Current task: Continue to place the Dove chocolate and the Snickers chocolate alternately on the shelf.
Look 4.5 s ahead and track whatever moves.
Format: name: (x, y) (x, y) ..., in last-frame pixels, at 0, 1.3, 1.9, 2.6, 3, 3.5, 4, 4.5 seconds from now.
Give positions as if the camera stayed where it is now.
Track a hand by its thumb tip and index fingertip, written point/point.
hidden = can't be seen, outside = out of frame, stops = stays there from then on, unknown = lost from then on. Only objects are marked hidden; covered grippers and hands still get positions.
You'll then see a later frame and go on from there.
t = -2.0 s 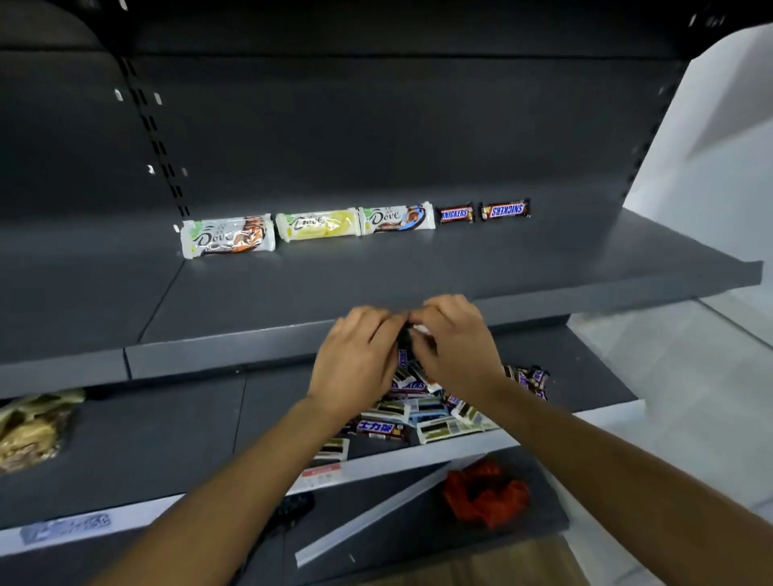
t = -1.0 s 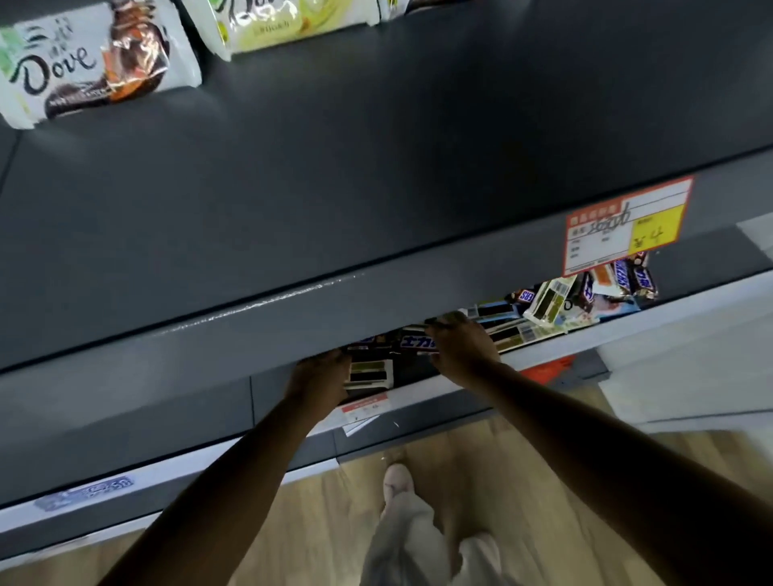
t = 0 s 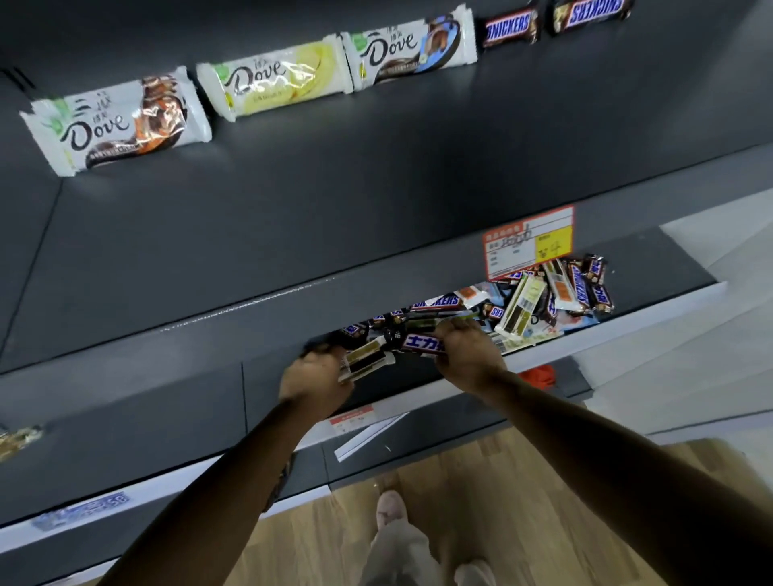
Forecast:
white and blue Dove bar: (364, 360) (380, 210) (271, 130) (392, 65) (420, 57) (423, 59) (422, 61) (391, 72)
large Snickers bar: (424, 343) (623, 100) (406, 41) (452, 63) (525, 58) (522, 50) (520, 55) (536, 27)
left hand: (354, 377)/(344, 350) (420, 265)/(374, 175) (247, 103)/(288, 104) (398, 97)/(389, 23) (418, 90)/(422, 31) (427, 73)/(418, 19) (425, 72)/(417, 23) (523, 44)/(510, 14)
right hand: (437, 350)/(437, 330) (578, 178)/(615, 97) (410, 99)/(419, 36) (470, 91)/(472, 48) (536, 84)/(533, 46) (532, 73)/(525, 32) (529, 78)/(524, 34) (540, 59)/(529, 17)

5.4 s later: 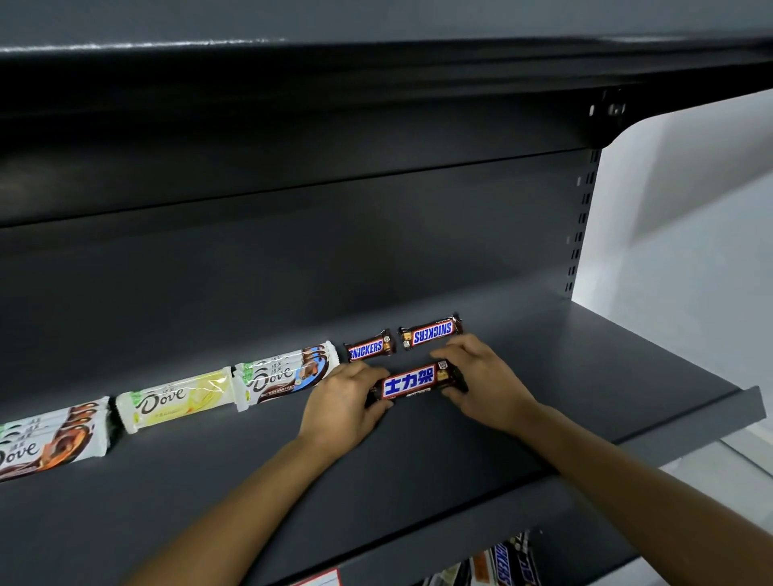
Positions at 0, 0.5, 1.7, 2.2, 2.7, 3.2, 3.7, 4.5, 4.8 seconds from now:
large Snickers bar: (412, 382) (427, 347) (442, 339) (441, 334) (441, 335) (448, 331) (500, 309) stops
left hand: (390, 404)/(387, 375) (396, 365)/(391, 344) (414, 358)/(407, 343) (414, 349)/(406, 335) (411, 345)/(400, 332) (411, 334)/(410, 331) (460, 327)/(471, 305) (407, 356)/(406, 339) (408, 352)/(405, 337)
right hand: (441, 389)/(431, 348) (462, 345)/(461, 335) (465, 346)/(465, 326) (463, 340)/(463, 321) (459, 339)/(460, 315) (470, 322)/(466, 312) (519, 302)/(515, 298) (510, 317)/(510, 298) (501, 318)/(498, 301)

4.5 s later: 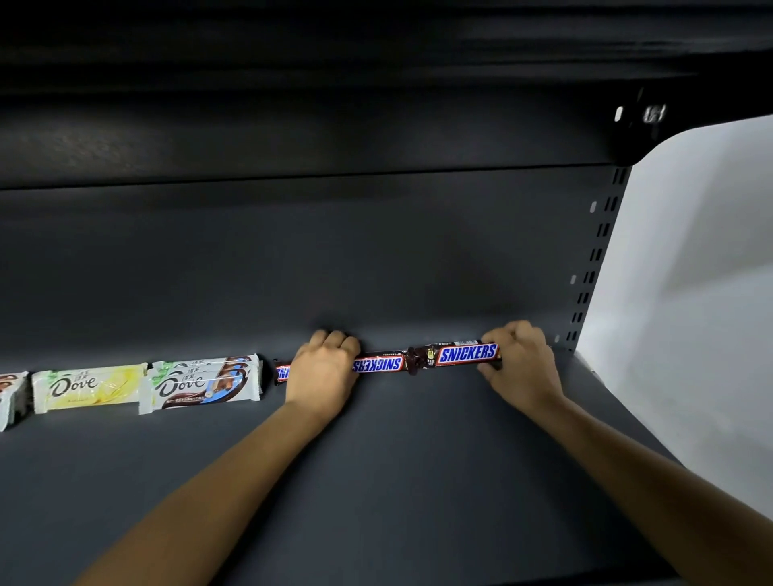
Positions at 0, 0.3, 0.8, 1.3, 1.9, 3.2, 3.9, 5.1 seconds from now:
left hand: (346, 387)/(347, 368) (347, 383)/(347, 364) (353, 386)/(350, 365) (353, 385)/(349, 365) (354, 383)/(351, 359) outside outside outside
right hand: (480, 363)/(486, 340) (469, 362)/(472, 341) (469, 362)/(471, 343) (487, 377)/(483, 359) (477, 384)/(483, 359) outside outside outside

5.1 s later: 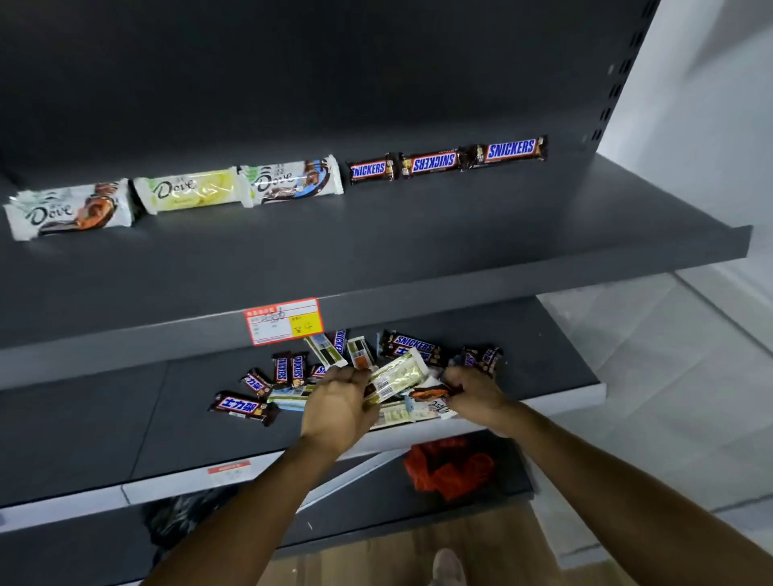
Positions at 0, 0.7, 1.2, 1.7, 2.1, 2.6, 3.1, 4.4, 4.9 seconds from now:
yellow Dove bar: (396, 376) (292, 268) (257, 224) (175, 221) (148, 255) (147, 229) (141, 186) (199, 192) (202, 193)
white and orange Dove bar: (432, 393) (359, 261) (336, 202) (248, 172) (171, 171) (132, 188) (131, 176) (262, 163) (262, 170)
left hand: (379, 397)/(370, 363) (287, 301)/(262, 252) (229, 268)/(208, 220) (144, 265)/(125, 227) (111, 259)/(108, 229) (136, 247)/(139, 207) (147, 193)/(161, 184) (189, 201)/(201, 175) (196, 202)/(201, 177)
right hand: (447, 400)/(434, 392) (388, 283)/(361, 269) (340, 233)/(351, 206) (260, 206)/(273, 184) (188, 207)/(209, 191) (160, 219)/(167, 199) (143, 212)/(139, 195) (275, 195)/(292, 168) (272, 204)/(291, 172)

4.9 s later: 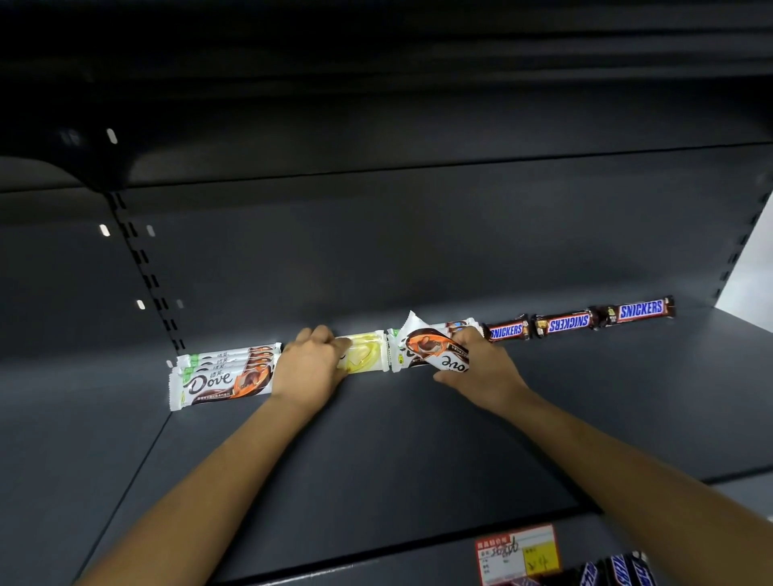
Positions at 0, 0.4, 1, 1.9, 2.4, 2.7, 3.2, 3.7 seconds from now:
white and orange Dove bar: (436, 347) (437, 349) (404, 334) (261, 390) (245, 382) (244, 381) (242, 380) (227, 375)
left hand: (346, 367)/(349, 340) (346, 364)/(345, 339) (396, 348)/(398, 356) (246, 422)/(250, 367) (233, 407)/(246, 364) (230, 402)/(242, 363) (227, 401)/(237, 362) (318, 401)/(319, 358)
right hand: (432, 375)/(447, 340) (438, 375)/(452, 338) (395, 368)/(425, 339) (268, 403)/(267, 359) (292, 399)/(293, 368) (290, 398)/(290, 372) (295, 400)/(293, 391) (338, 403)/(340, 385)

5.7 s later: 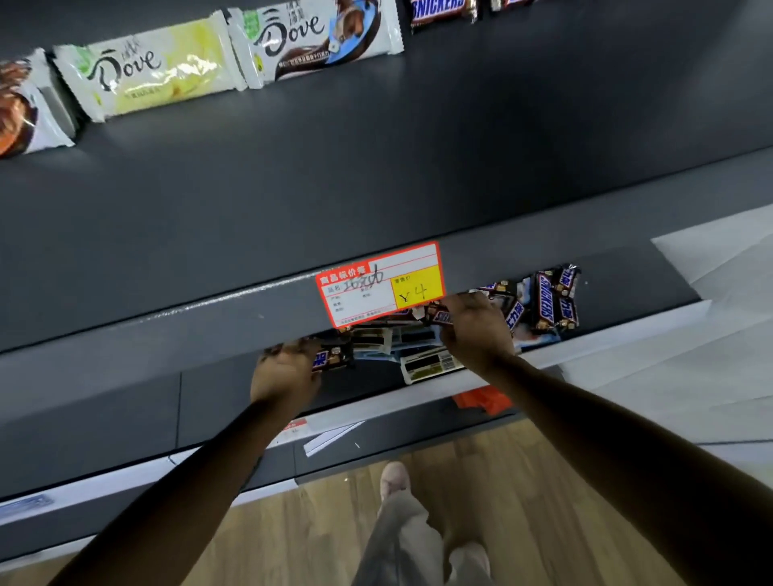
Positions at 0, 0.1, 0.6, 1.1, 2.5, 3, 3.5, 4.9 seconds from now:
large Snickers bar: (316, 358) (334, 351) (495, 319) (584, 133) outside outside outside outside
medium Snickers bar: (447, 317) (453, 318) (671, 318) outside outside outside outside outside
left hand: (319, 370)/(314, 341) (337, 373)/(332, 344) (503, 376)/(498, 315) (618, 196)/(636, 46) outside outside outside outside
right hand: (446, 326)/(443, 297) (449, 325)/(443, 293) (646, 325)/(661, 274) outside outside outside outside outside

